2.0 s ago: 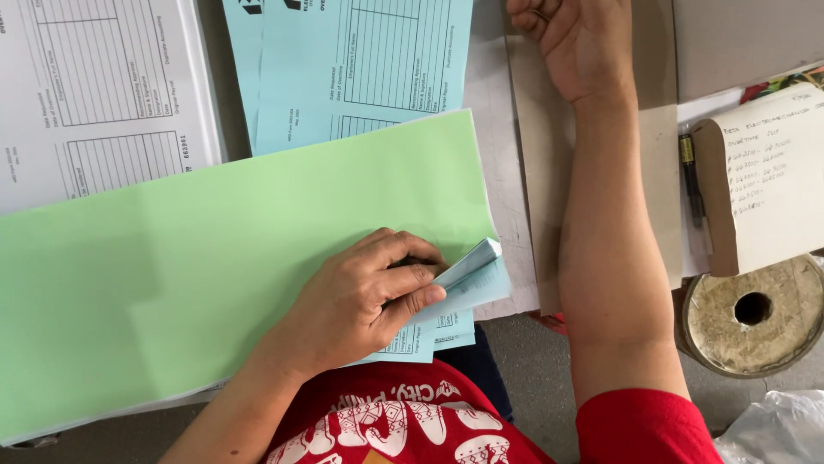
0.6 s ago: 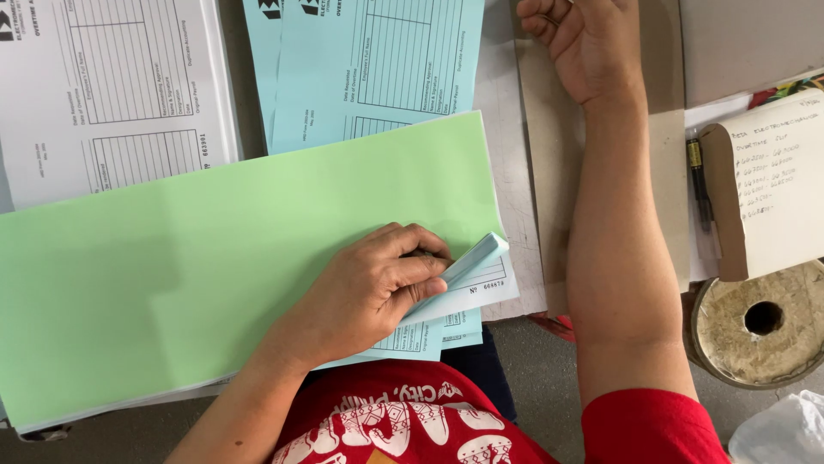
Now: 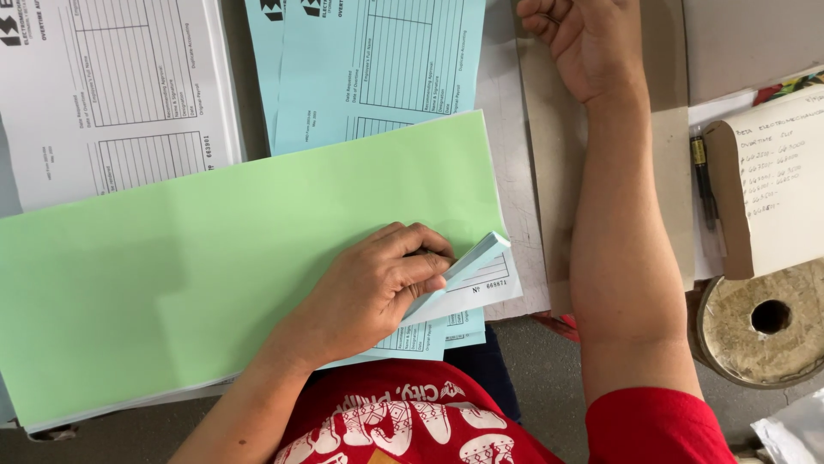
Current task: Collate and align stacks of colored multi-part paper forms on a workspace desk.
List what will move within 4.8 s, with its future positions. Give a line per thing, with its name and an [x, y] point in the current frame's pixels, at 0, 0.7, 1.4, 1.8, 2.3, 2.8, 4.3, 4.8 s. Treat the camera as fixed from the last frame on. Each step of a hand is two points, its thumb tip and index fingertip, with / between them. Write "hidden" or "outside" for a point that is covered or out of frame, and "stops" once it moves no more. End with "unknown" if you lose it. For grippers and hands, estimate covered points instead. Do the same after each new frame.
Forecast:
green-covered bundle of forms: [255, 268] [255, 272] [256, 273] [255, 271] [259, 270] [254, 274] [162, 304] [200, 346]
left hand: [438, 286]/[450, 276] [452, 303]/[454, 286] [451, 299]/[445, 290] [453, 300]/[446, 288] [455, 305]/[447, 288] [469, 325]/[451, 293] outside outside

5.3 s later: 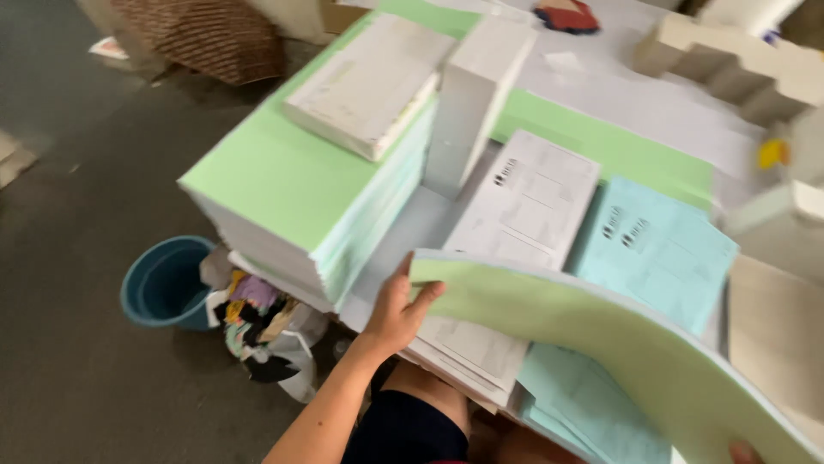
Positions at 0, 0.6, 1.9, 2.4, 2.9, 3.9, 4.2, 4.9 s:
green-covered bundle of forms: [618, 342] [558, 346] hidden [523, 297] [554, 336] [573, 363] [526, 241] [350, 157]
white wrapped paper block: [371, 81] [371, 81] [382, 99] [406, 79] [492, 148] [602, 235] stops
left hand: [451, 283]/[449, 261] [448, 284]/[436, 276] unknown
right hand: [776, 427]/[793, 412] [553, 340]/[609, 295] [453, 88]/[361, 46] [468, 80]/[357, 40] unknown

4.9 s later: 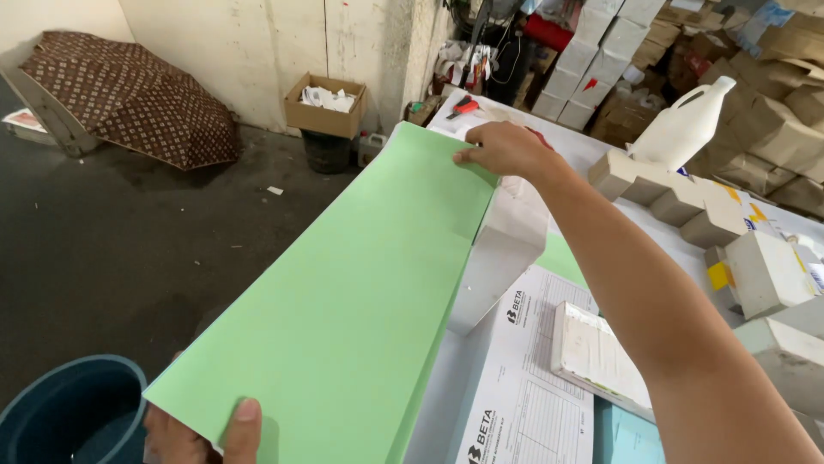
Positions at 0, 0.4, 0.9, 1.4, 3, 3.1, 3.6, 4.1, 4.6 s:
green-covered bundle of forms: [360, 309] [355, 303] [359, 302] [357, 312] [363, 347] [363, 347] [375, 321] [371, 293] [383, 287]
left hand: [252, 399]/[221, 352] [219, 405]/[156, 367] [193, 390]/[194, 350] [188, 391]/[206, 351] [125, 280]/[245, 221] [81, 411]/[214, 312] [201, 426]/[259, 315] [209, 430]/[243, 320] outside/[392, 426]

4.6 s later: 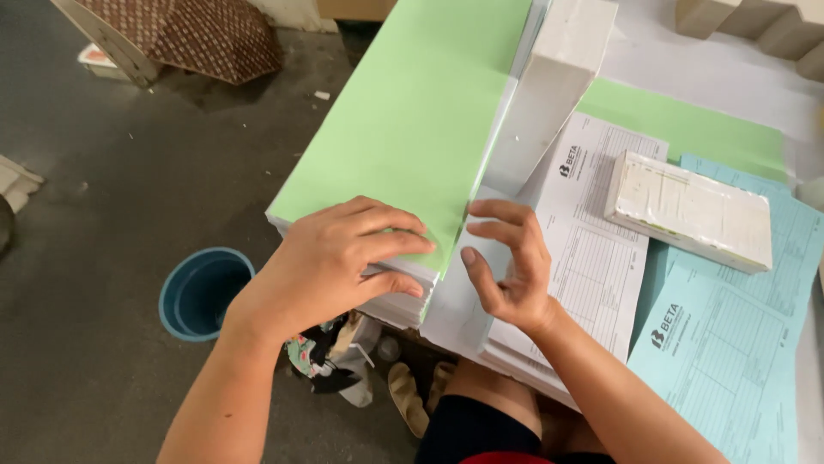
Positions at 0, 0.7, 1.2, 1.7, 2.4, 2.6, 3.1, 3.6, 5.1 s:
green-covered bundle of forms: [412, 122] [416, 100] [404, 109] [406, 115] [411, 132] [407, 136] [420, 129] [417, 119] [409, 150]
left hand: [421, 293]/[427, 249] [424, 264]/[415, 248] [412, 284]/[414, 248] [401, 289]/[407, 262] [376, 283]/[350, 258] [296, 270]/[254, 212] [277, 226]/[282, 178] [292, 235]/[286, 182] [260, 202]/[301, 195]
right hand: [470, 245]/[478, 226] [423, 221]/[412, 168] [440, 231]/[405, 209] [436, 242]/[400, 225] [439, 258]/[398, 237] [447, 286]/[411, 246] [459, 232]/[406, 205] [478, 235]/[413, 201] [438, 26]/outside

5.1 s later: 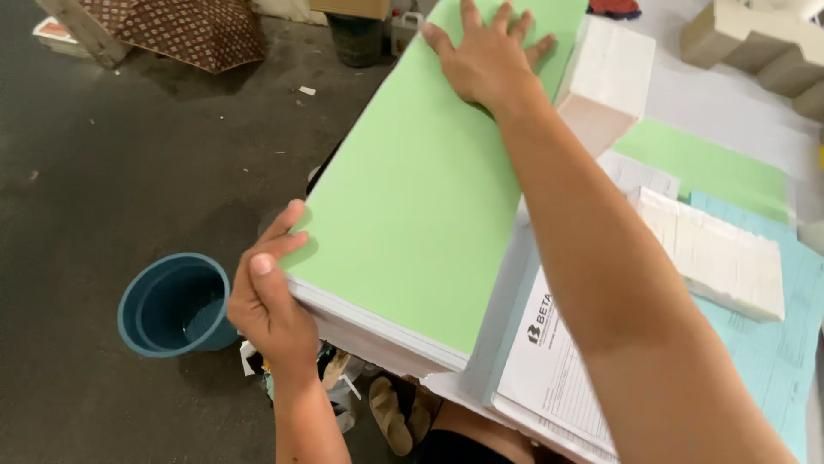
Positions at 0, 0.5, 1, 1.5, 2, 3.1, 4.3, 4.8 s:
green-covered bundle of forms: [418, 180] [408, 191] [393, 207] [371, 227] [357, 276] [395, 306] stops
white wrapped paper block: [711, 254] [711, 254] [711, 254] [701, 270] [391, 193] [431, 219] stops
loose blue and white forms: hidden hidden hidden hidden hidden [746, 387] [747, 380] [737, 371]
right hand: [450, 45]/outside [634, 231]/[664, 159] [670, 316]/[677, 237] [755, 332]/[731, 236] [491, 185]/[340, 183] outside outside outside

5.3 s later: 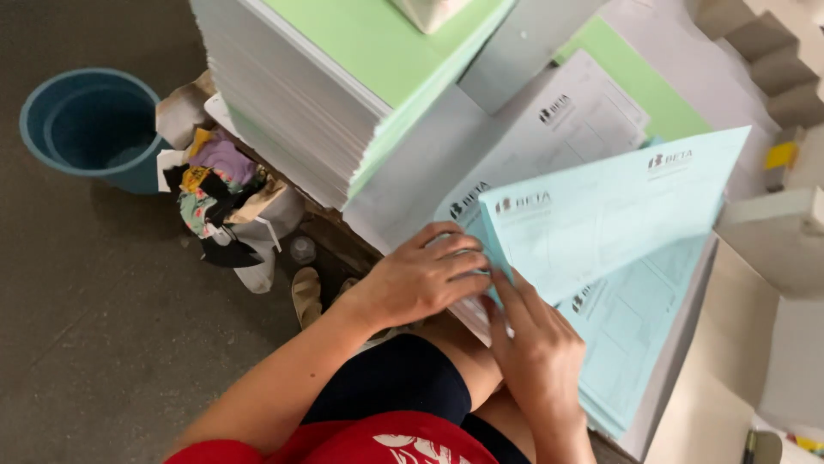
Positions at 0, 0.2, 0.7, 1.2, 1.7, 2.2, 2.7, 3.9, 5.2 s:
loose blue and white forms: [605, 213] [615, 222] [670, 289] [680, 333] [706, 325] [615, 214] [628, 282] [716, 334] [679, 331]
left hand: [473, 289]/[484, 283] [480, 287]/[472, 280] [479, 280]/[485, 274] [490, 278]/[478, 264] [491, 269]/[488, 262] [492, 270]/[498, 258] [461, 297]/[473, 282] [489, 291]/[490, 285] [490, 288]/[488, 277]
right hand: [494, 302]/[499, 272] [565, 290]/[568, 273] [603, 407]/[619, 390] [612, 429]/[619, 433] [765, 407]/[791, 393] [531, 309]/[537, 281] [618, 408]/[627, 401] [790, 400]/outside [618, 445]/[617, 428]

